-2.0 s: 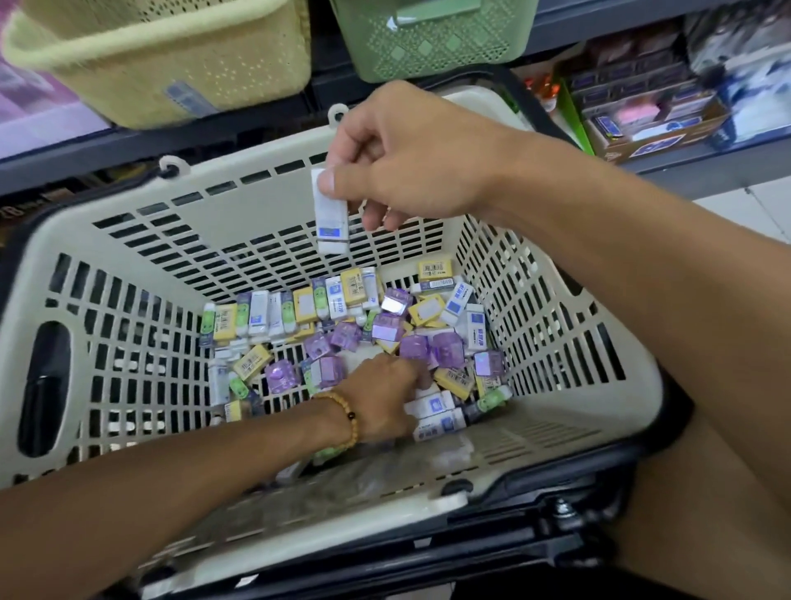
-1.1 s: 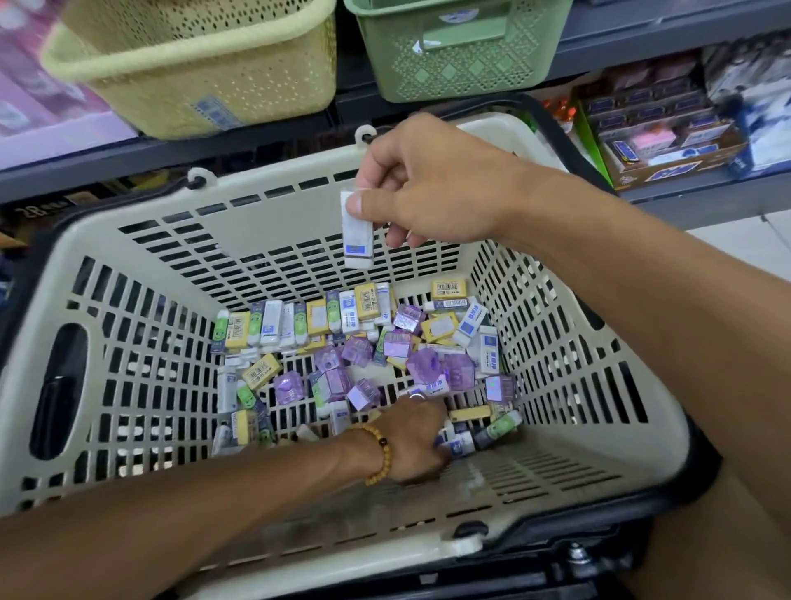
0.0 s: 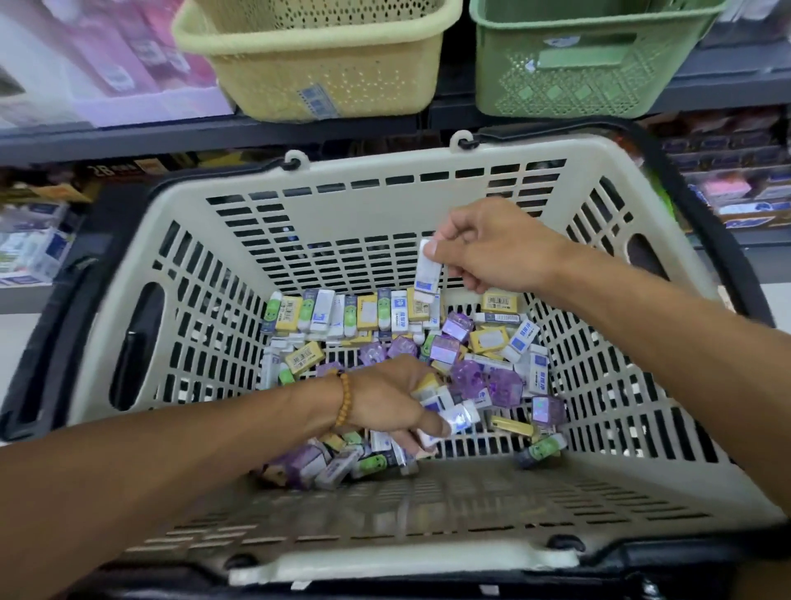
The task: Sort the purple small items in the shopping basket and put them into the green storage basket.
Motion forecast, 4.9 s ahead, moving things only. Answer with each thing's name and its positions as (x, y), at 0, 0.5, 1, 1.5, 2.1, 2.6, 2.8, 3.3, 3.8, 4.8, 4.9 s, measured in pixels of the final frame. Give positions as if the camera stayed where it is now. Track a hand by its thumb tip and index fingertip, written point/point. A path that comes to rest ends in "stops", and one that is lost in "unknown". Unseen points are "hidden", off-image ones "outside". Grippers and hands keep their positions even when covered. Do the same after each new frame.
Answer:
white eraser with blue label: (428, 268) (333, 309) stops
white eraser with blue label: (455, 419) (284, 313) (304, 293) (373, 313) (352, 312) stops
green and black eraser: hidden hidden (327, 302) (283, 261) (308, 279) (398, 304) (382, 301) stops
white eraser with blue label: (436, 400) (258, 318) (277, 299) (257, 266) (275, 280) (297, 279) (311, 280) (355, 292) (395, 303) stops
yellow eraser: (426, 385) (240, 305) (258, 287) (240, 268) (258, 274) (277, 270) (291, 275) (315, 286) (323, 292) (429, 296) (427, 287)
left hand: (451, 428)/(441, 388) (290, 323)/(281, 314) (313, 303)/(311, 297) (293, 272)/(290, 275) (307, 276)/(302, 284) (313, 294)/(304, 282) (325, 293)/(322, 287) (333, 286)/(343, 288) (327, 298)/(328, 291) (364, 411)/(385, 360) (358, 418)/(401, 372)
right hand: (424, 243)/(433, 256) (358, 295)/(350, 310) (315, 272)/(315, 286) (374, 295)/(383, 309) (358, 256)/(359, 284) (405, 282)/(404, 296) (395, 292)/(386, 285) (345, 273)/(339, 272) (409, 291)/(403, 290) (419, 271)/(426, 278) (417, 260)/(426, 267)

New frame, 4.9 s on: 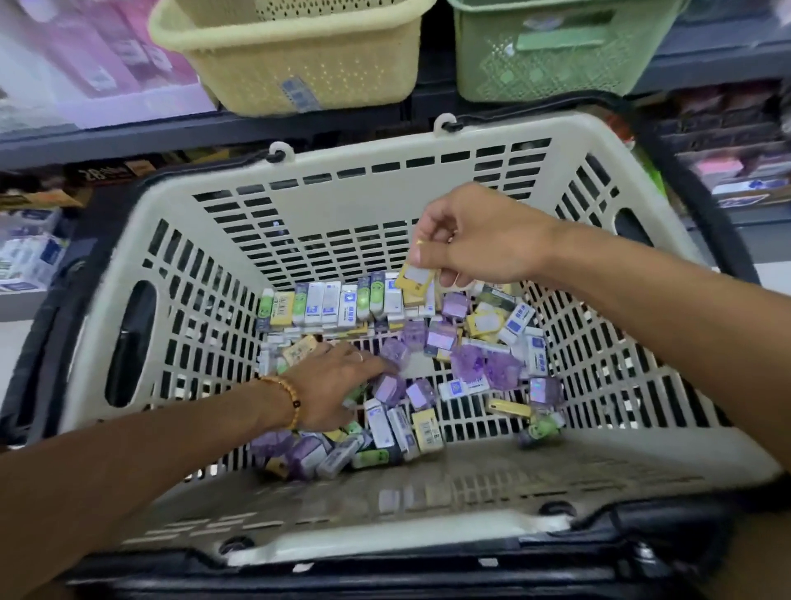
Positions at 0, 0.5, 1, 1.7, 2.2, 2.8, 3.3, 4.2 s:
yellow eraser: (415, 277) (409, 278) (408, 279) (406, 280) (406, 277) (402, 279) (406, 253) (402, 283)
left hand: (354, 411)/(396, 364) (350, 415)/(362, 391) (350, 463)/(358, 406) (320, 466)/(353, 438) (366, 436)/(387, 423) (389, 440)/(410, 405) (384, 438)/(420, 399) (337, 384)/(325, 338)
right hand: (404, 251)/(414, 257) (399, 254)/(407, 261) (395, 257)/(405, 262) (394, 258)/(404, 264) (392, 254)/(403, 261) (390, 255)/(401, 261) (400, 229)/(409, 237) (421, 270)/(421, 284)

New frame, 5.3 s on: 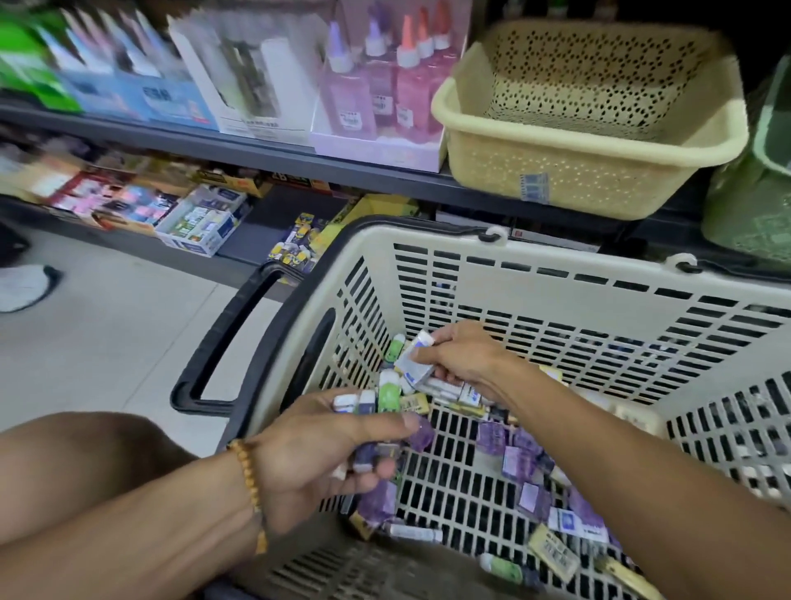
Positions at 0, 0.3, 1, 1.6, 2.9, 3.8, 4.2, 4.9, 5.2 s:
white eraser with blue label: (415, 359) (403, 349) (393, 344) stops
green and black eraser: (389, 393) (388, 387) (382, 378) (380, 380) (427, 358) stops
green and black eraser: (366, 421) (359, 415) (355, 409) (355, 407) (369, 374) (445, 371) hidden hidden hidden
yellow eraser: hidden hidden hidden hidden hidden hidden hidden (412, 364) (445, 355)
white eraser with blue label: (345, 408) (339, 401) (334, 395) (334, 394) hidden (389, 403) (404, 367) (391, 345) (393, 343)
left hand: (429, 435)/(414, 428) (418, 421)/(404, 412) (409, 413)/(395, 400) (401, 418)/(391, 403) (405, 359)/(410, 363) (438, 403)/(443, 382) (441, 390)/(439, 376) (413, 365)/(414, 359) (421, 343)/(422, 358)
right hand: (414, 357)/(424, 362) (421, 356)/(424, 345) (421, 367)/(405, 355) (430, 353)/(425, 358) (458, 355)/(443, 362) (466, 362)/(457, 365) (421, 356)/(422, 369) (452, 325)/(444, 342) (454, 353)/(449, 363)

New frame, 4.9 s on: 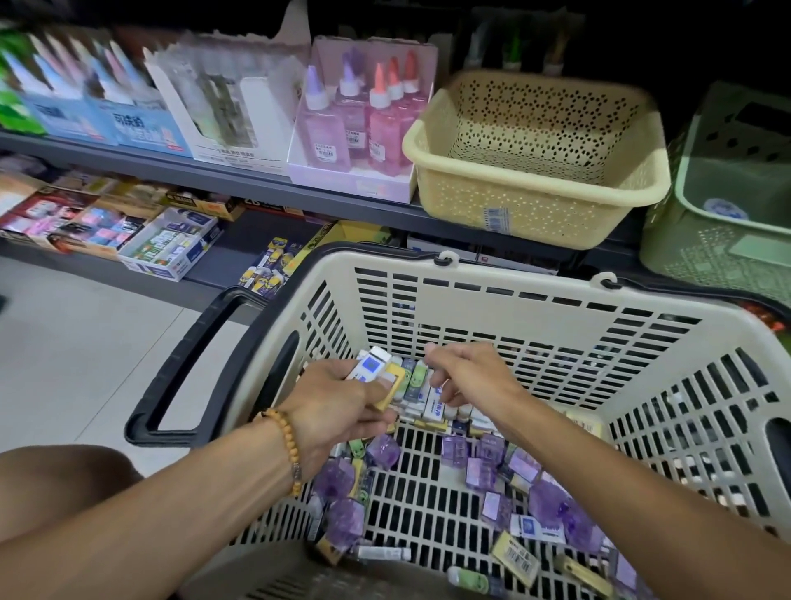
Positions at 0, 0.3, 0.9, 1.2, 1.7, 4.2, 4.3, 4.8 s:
yellow eraser: (388, 386) (420, 376) (436, 376) stops
white eraser with blue label: (368, 367) (370, 366) (390, 376) (418, 393) (499, 420) (497, 416) stops
left hand: (390, 387)/(391, 381) (397, 365)/(398, 379) (393, 385)/(392, 385) (424, 420)/(422, 417) (354, 542)/(382, 477) unknown
right hand: (426, 347)/(419, 364) (429, 374)/(424, 384) (445, 358)/(439, 372) (415, 398)/(419, 412) (497, 403)/(509, 420) (498, 399)/(511, 416) (497, 399)/(510, 416) (495, 396)/(508, 410)

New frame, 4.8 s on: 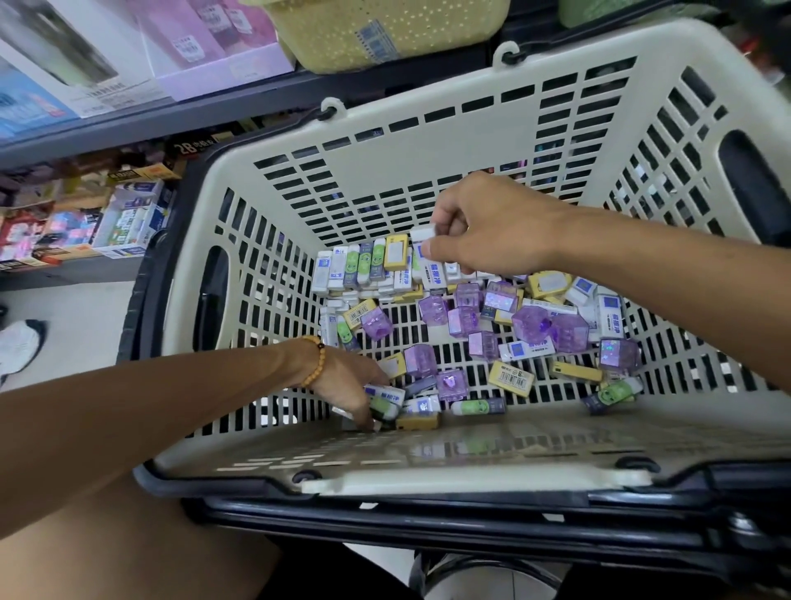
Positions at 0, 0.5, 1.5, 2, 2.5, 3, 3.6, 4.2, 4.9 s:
white eraser with blue label: (429, 259) (433, 239) (367, 266) (383, 271) (444, 254) hidden hidden hidden hidden
white eraser with blue label: hidden (383, 398) (332, 229) (349, 225) (375, 247) (390, 260) (466, 248) (456, 248) (444, 248)
green and black eraser: hidden (377, 412) (349, 236) (365, 234) (354, 231) (364, 238) (364, 238) (371, 237) (370, 243)
right hand: (420, 242)/(443, 252) (430, 224)/(440, 235) (360, 229)/(375, 253) (374, 239)/(378, 250) (451, 233)/(443, 237) (382, 215)/(391, 244) (474, 223)/(470, 239) (418, 219)/(417, 229) (439, 209)/(441, 231)

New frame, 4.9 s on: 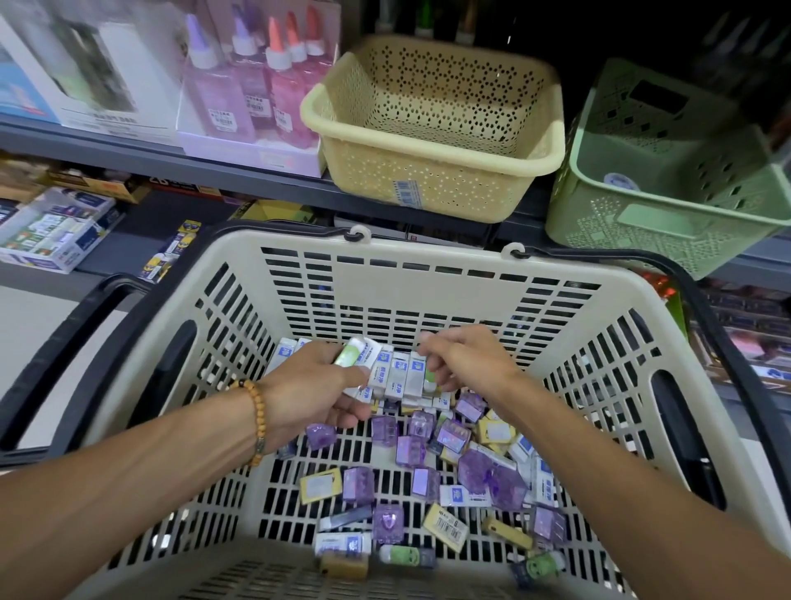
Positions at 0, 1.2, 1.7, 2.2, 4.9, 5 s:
green and black eraser: (350, 355) (297, 383) (415, 407) (416, 385) stops
left hand: (369, 372)/(375, 373) (315, 415)/(304, 401) (272, 469)/(301, 407) (278, 495)/(310, 403) unknown
right hand: (419, 338)/(416, 358) (298, 379)/(297, 375) (418, 388)/(417, 397) (420, 368)/(418, 375) stops

